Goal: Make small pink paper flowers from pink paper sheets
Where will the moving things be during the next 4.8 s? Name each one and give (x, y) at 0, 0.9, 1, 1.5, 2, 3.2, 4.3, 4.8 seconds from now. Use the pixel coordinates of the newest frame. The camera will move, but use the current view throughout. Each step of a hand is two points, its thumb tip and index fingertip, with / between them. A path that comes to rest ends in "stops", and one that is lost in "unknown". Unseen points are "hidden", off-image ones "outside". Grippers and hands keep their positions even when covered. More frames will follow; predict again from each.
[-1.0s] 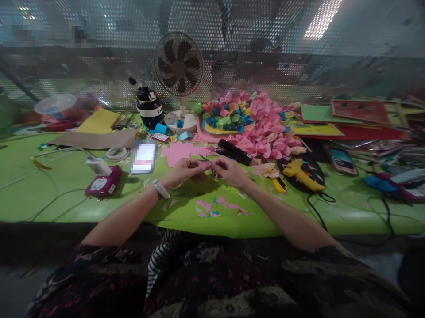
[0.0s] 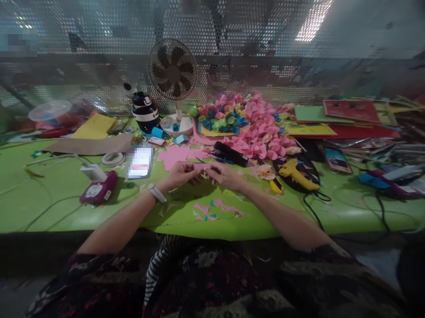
pink paper flower piece: (203, 168) (202, 166) (202, 166) (202, 171) (203, 167) (207, 169) (205, 178) (199, 166)
black-handled scissors: (203, 162) (203, 162) (203, 162) (203, 162) (203, 162) (203, 162) (203, 162) (210, 169)
left hand: (204, 171)/(200, 174) (204, 164)/(201, 168) (202, 162)/(199, 167) (204, 169)/(202, 173) (206, 169)/(206, 173) (207, 174)/(209, 175) (206, 179)/(202, 179) (201, 165)/(198, 166)
right hand: (203, 171)/(208, 175) (199, 173)/(203, 176) (200, 174)/(202, 176) (209, 174)/(203, 172) (207, 169)/(208, 169) (205, 170)/(209, 170) (204, 177)/(209, 183) (214, 172)/(215, 162)

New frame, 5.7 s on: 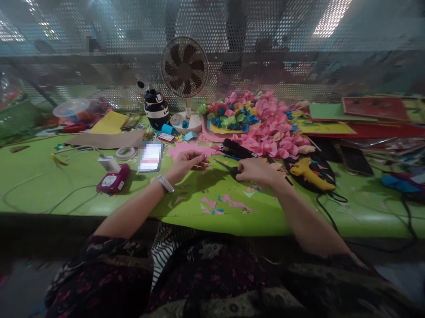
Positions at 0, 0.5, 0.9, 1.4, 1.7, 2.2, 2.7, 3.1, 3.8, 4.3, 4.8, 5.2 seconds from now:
black-handled scissors: (229, 169) (220, 165) (220, 165) (219, 164) (220, 164) (220, 165) (221, 165) (221, 165) (220, 166) (220, 166) (224, 163) (222, 167)
left hand: (207, 156)/(205, 158) (204, 151)/(202, 153) (204, 153)/(203, 155) (206, 153)/(203, 154) (205, 153)/(202, 154) (203, 150)/(202, 152) (205, 154)/(204, 156) (204, 153)/(203, 154) (205, 155)/(205, 156) (204, 155)/(203, 156) (201, 149)/(200, 155) (200, 150)/(201, 151)
right hand: (239, 176)/(242, 174) (214, 173)/(222, 170) (214, 174)/(220, 171) (211, 173)/(220, 172) (212, 172)/(221, 171) (213, 171)/(223, 172) (213, 171)/(223, 172) (215, 171)/(225, 172) (215, 171)/(224, 173) (214, 173)/(225, 173) (216, 166)/(227, 168) (224, 174)/(226, 169)

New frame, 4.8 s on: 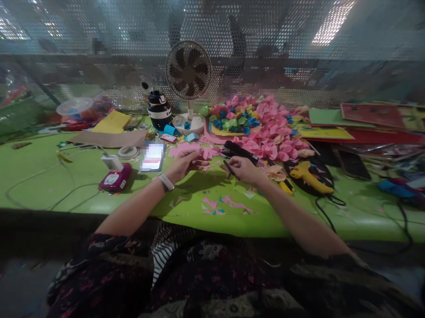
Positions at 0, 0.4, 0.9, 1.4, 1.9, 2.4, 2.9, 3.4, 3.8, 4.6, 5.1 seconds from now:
pink paper flower piece: (206, 155) (206, 154) (209, 157) (213, 162) (216, 167) (215, 168) (211, 155) (217, 153) (222, 152) (212, 158) (206, 152)
black-handled scissors: (226, 164) (223, 168) (223, 174) (223, 178) stops
single pink paper petal: hidden hidden hidden hidden hidden hidden (225, 169) (217, 189) stops
left hand: (203, 150)/(202, 156) (202, 150)/(203, 152) (203, 157)/(204, 155) (209, 163)/(210, 160) (216, 166)/(215, 168) (215, 176)/(219, 159) (213, 162)/(213, 157) unknown
right hand: (218, 167)/(229, 170) (225, 175)/(227, 170) (228, 180)/(227, 171) (221, 166)/(220, 164) (218, 171)/(215, 173) (217, 166)/(218, 170) (222, 164)/(225, 167) (217, 174)/(219, 174) (225, 155)/(228, 158) (232, 151)/(232, 153) (282, 127)/(280, 129)

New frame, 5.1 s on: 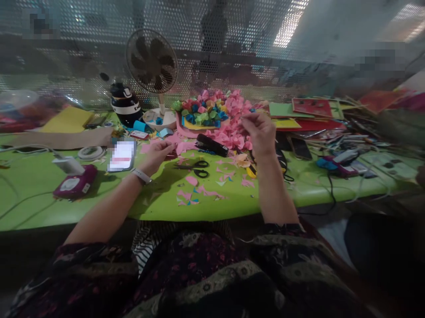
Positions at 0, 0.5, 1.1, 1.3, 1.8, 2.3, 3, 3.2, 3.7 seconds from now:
pink paper flower piece: (178, 146) (178, 144) (167, 136) (168, 136) (164, 135) (164, 135) (171, 140) (176, 143) (180, 147)
single pink paper petal: (191, 180) (191, 180) (191, 180) (191, 180) (191, 180) (191, 180) (193, 169) (196, 158) (192, 159)
peach paper flower: (241, 160) (241, 160) (235, 133) (233, 124) (220, 134) hidden hidden hidden hidden
left hand: (179, 144)/(174, 150) (178, 144)/(174, 149) (169, 134)/(165, 140) (170, 135)/(166, 140) (167, 132)/(163, 138) (165, 130)/(162, 138) (174, 138)/(169, 143) (177, 142)/(172, 147) (180, 145)/(174, 150)
right hand: (240, 117)/(240, 120) (253, 154)/(256, 155) (242, 138)/(240, 139) (240, 127)/(238, 128) (224, 136)/(222, 137) (208, 149)/(205, 150) (192, 165)/(192, 165) (197, 153)/(196, 153) (214, 142)/(210, 142)

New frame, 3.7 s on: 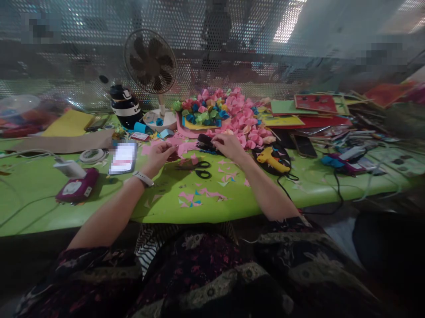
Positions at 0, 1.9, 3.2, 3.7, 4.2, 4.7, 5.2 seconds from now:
pink paper flower piece: (181, 148) (181, 149) (181, 148) (181, 149) (183, 151) (191, 158) (190, 160)
yellow hot glue gun: (272, 160) (276, 133) (274, 153) (271, 159) stops
left hand: (180, 146)/(175, 152) (182, 148)/(179, 152) (182, 149)/(179, 151) (180, 150)/(179, 151) (183, 153)/(182, 154) (192, 163)/(191, 161) (191, 155)/(192, 162)
right hand: (215, 142)/(211, 143) (262, 142)/(263, 139) (272, 161)/(278, 154) (197, 158)/(204, 157) (195, 148)/(198, 148) (192, 160)/(191, 148) (192, 161)/(189, 147)

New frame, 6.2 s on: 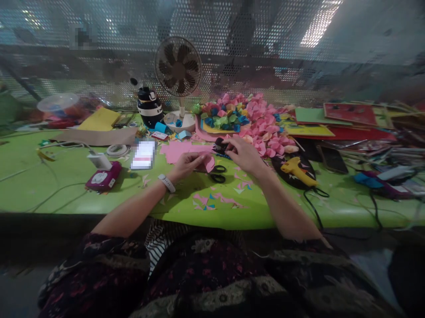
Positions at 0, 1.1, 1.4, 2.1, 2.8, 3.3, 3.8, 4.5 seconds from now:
pink paper flower piece: (209, 161) (210, 156) (210, 156) (209, 158) (210, 159) (211, 160) (209, 159) (196, 146)
left hand: (207, 156)/(208, 163) (209, 158)/(207, 160) (209, 159)/(206, 160) (209, 160)/(208, 161) (209, 160)/(207, 162) (209, 161)/(207, 162) (207, 162)/(203, 162) (194, 148)/(189, 149)
right hand: (223, 150)/(221, 148) (211, 157)/(216, 163) (210, 160)/(214, 161) (210, 160)/(215, 162) (209, 160)/(213, 163) (209, 160)/(213, 162) (209, 160)/(213, 162) (219, 174)/(216, 170)

